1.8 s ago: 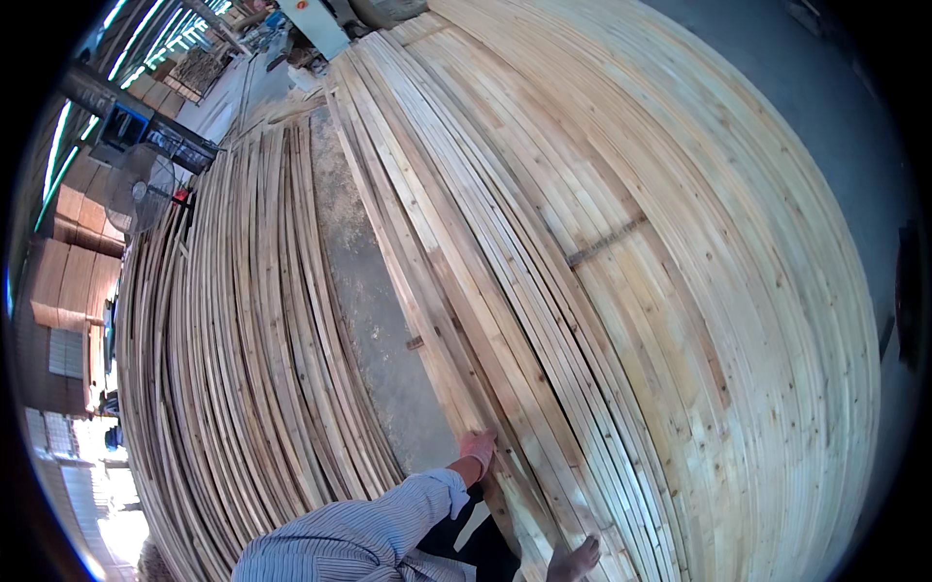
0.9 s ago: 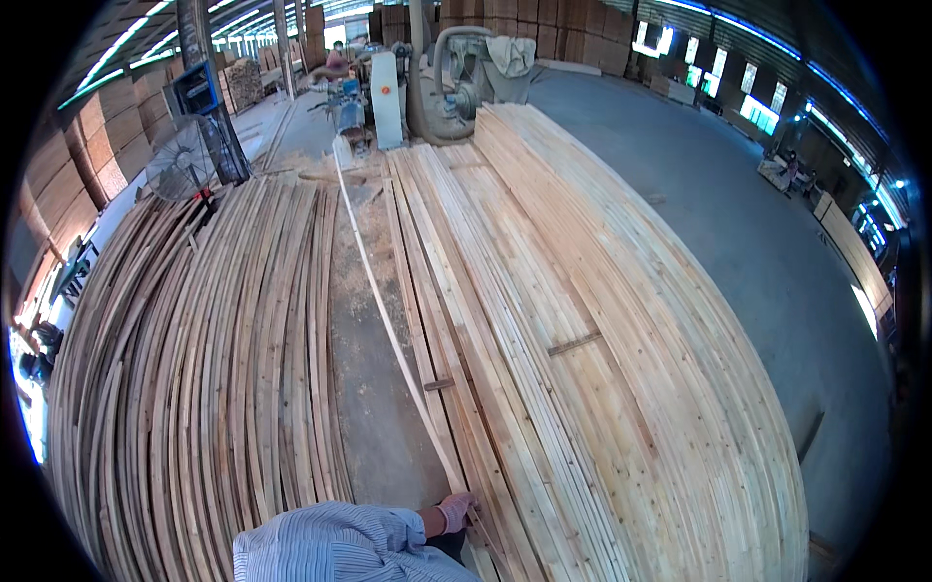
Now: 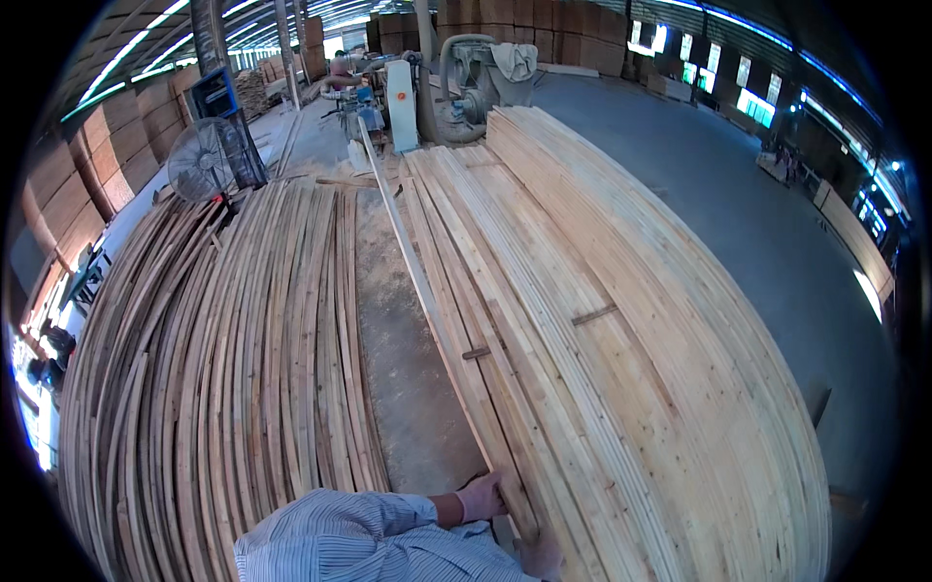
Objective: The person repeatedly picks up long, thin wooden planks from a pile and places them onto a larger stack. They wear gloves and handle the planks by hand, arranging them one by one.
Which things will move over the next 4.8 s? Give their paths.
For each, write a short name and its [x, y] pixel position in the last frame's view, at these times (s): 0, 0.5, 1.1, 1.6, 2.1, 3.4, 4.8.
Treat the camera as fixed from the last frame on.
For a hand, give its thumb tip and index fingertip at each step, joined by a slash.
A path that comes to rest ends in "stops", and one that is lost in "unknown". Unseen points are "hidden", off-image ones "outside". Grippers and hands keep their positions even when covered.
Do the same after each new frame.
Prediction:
long thin wooden plank: [444, 342] [491, 434] [580, 572] outside [551, 581] [378, 266] [412, 275]
left hand: [499, 460]/[517, 467] [462, 398]/[485, 412] [462, 435]/[474, 421] [464, 415]/[482, 425] [461, 437]/[464, 428] [407, 330]/[429, 340] [463, 420]/[474, 433]
right hand: [519, 541]/[535, 535] outside outside outside outside outside outside

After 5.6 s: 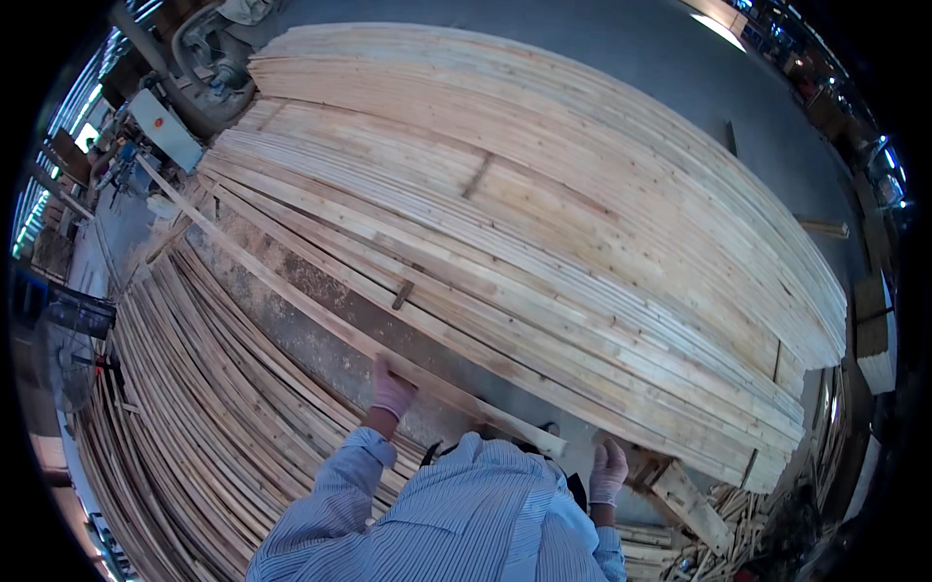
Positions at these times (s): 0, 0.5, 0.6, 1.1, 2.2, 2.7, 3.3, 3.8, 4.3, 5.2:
long thin wooden plank: [342, 329] [343, 277] [343, 277] [343, 277] [343, 277] [343, 277] hidden hidden hidden hidden
long thin wooden plank: [451, 339] [451, 339] [451, 339] [451, 339] [488, 364] [422, 376] [377, 368] [382, 354] [439, 386] [475, 429]
left hand: [389, 357]/[404, 358] [436, 449]/[436, 444] [438, 449]/[432, 449] [462, 499]/[461, 502] [526, 424]/[525, 429] [525, 421]/[529, 423] [496, 412]/[502, 412] [444, 387]/[455, 384] [547, 443]/[556, 441] [505, 430]/[531, 432]
right hand: [600, 450]/[609, 440] [617, 476]/[619, 476] [627, 466]/[628, 468] [652, 417]/[663, 405] [672, 467]/[665, 461] [685, 538]/[687, 531] [677, 515]/[681, 504] [670, 492]/[674, 479] [595, 476]/[599, 445] [685, 504]/[690, 485]

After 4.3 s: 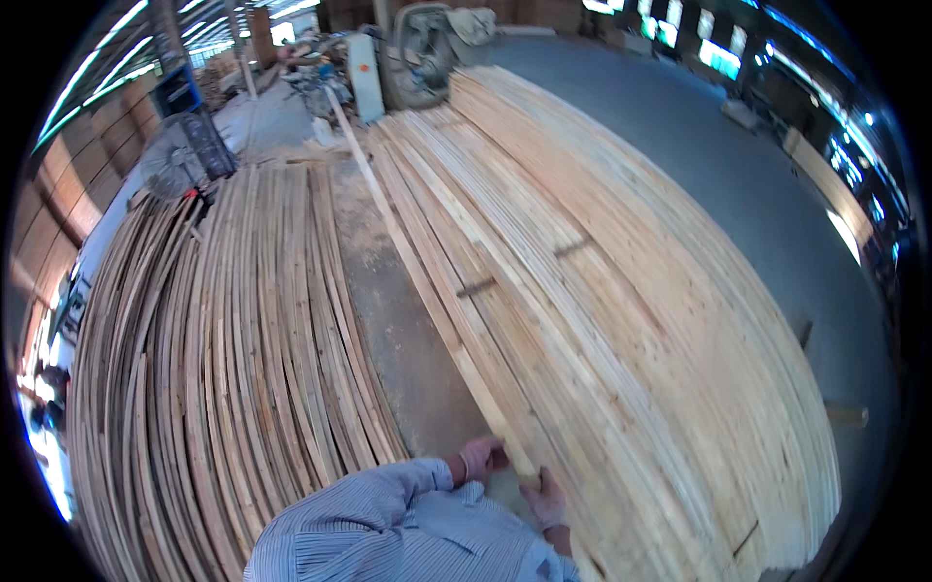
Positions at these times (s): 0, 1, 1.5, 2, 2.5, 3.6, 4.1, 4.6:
long thin wooden plank: [451, 342] [459, 364] [438, 309] [435, 275] [421, 258] [408, 238] [438, 173] [438, 173]
long thin wooden plank: hidden hidden hidden hidden hidden hidden [583, 413] [553, 408]
left hand: [501, 441]/[509, 445] [477, 398]/[495, 413] [507, 407]/[515, 421] [438, 279]/[471, 291] [506, 375]/[526, 387] [437, 328]/[454, 335] [425, 426]/[424, 438] [437, 468]/[444, 476]
right hand: [523, 490]/[543, 471] outside/[602, 570] outside unknown

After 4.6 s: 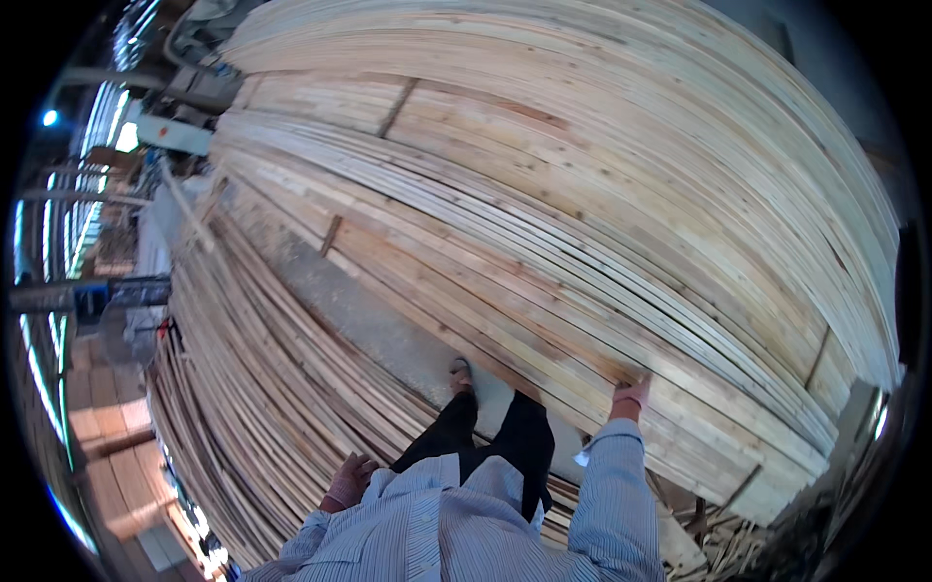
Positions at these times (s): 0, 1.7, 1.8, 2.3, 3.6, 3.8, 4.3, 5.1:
long thin wooden plank: [473, 303] [470, 317] [408, 306] [316, 307] [247, 353] [275, 333] [370, 372] [236, 370]
left hand: [356, 457]/[367, 460] [392, 463]/[392, 457] [399, 446]/[399, 443] [397, 362]/[416, 364] [309, 375]/[338, 370] [337, 357]/[359, 358] [357, 388]/[369, 392] [306, 392]/[330, 400]
right hand: [650, 370]/[639, 369] [613, 410]/[618, 402] [599, 426]/[603, 425] [575, 493]/[591, 483] [527, 554]/[545, 544] [509, 503]/[523, 497] [396, 456]/[413, 439] [608, 552]/[623, 542]

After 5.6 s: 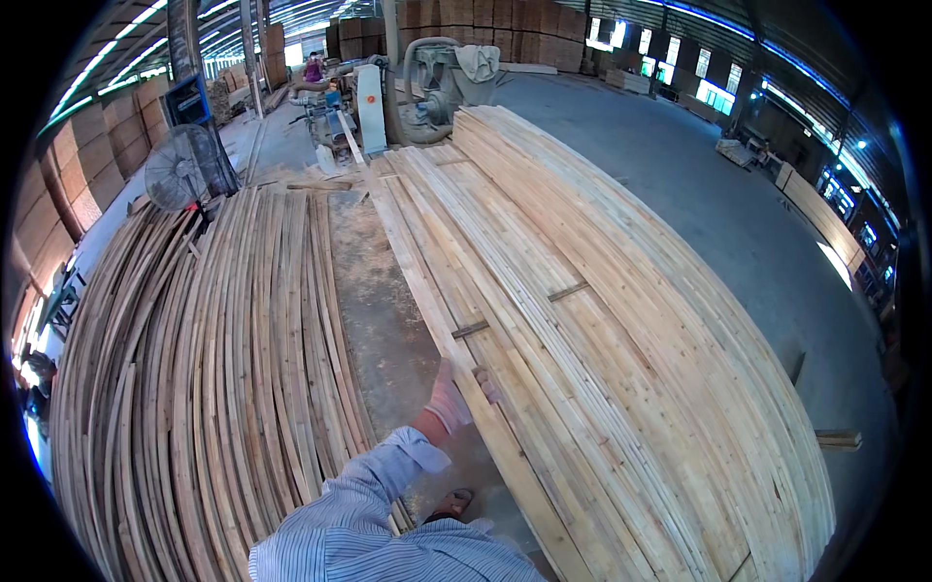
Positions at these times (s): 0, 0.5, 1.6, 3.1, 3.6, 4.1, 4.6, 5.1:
long thin wooden plank: [444, 335] [444, 323] [416, 283] [359, 146] [359, 146] [359, 146] hidden hidden
long thin wooden plank: hidden hidden [547, 396] [545, 416] [530, 432] [467, 405] [468, 419] [435, 383]
left hand: [446, 357]/[482, 370] [483, 406]/[502, 416] [462, 406]/[482, 416] [414, 495]/[412, 494] [445, 472]/[451, 477] [491, 456]/[500, 466] [491, 450]/[502, 460] [481, 462]/[489, 471]

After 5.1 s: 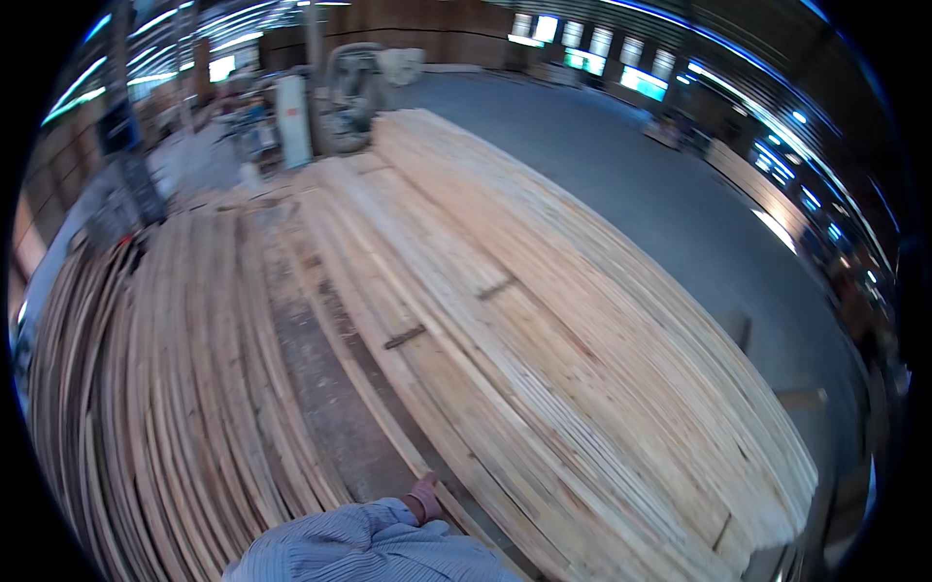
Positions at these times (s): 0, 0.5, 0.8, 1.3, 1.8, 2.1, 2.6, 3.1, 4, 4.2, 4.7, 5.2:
long thin wooden plank: [371, 400] [356, 376] [357, 364] [385, 380] [400, 406] [404, 426] [366, 358] [349, 334] [344, 317] [342, 315] [339, 279] [339, 279]
left hand: [431, 472]/[442, 479] [432, 463]/[438, 470] [420, 430]/[429, 438] [451, 479]/[454, 475] [445, 478]/[458, 480] [420, 456]/[452, 463] [386, 404]/[422, 417] [356, 353]/[380, 360] [410, 414]/[419, 423] [392, 379]/[403, 385] [377, 415]/[382, 423] [381, 495]/[377, 504]
right hand: outside outside outside [507, 541]/[511, 544] [487, 525]/[492, 523] [501, 544]/[510, 529] outside outside [438, 465]/[452, 458] [474, 473]/[491, 463] [531, 577]/[531, 576] [573, 516]/[586, 511]

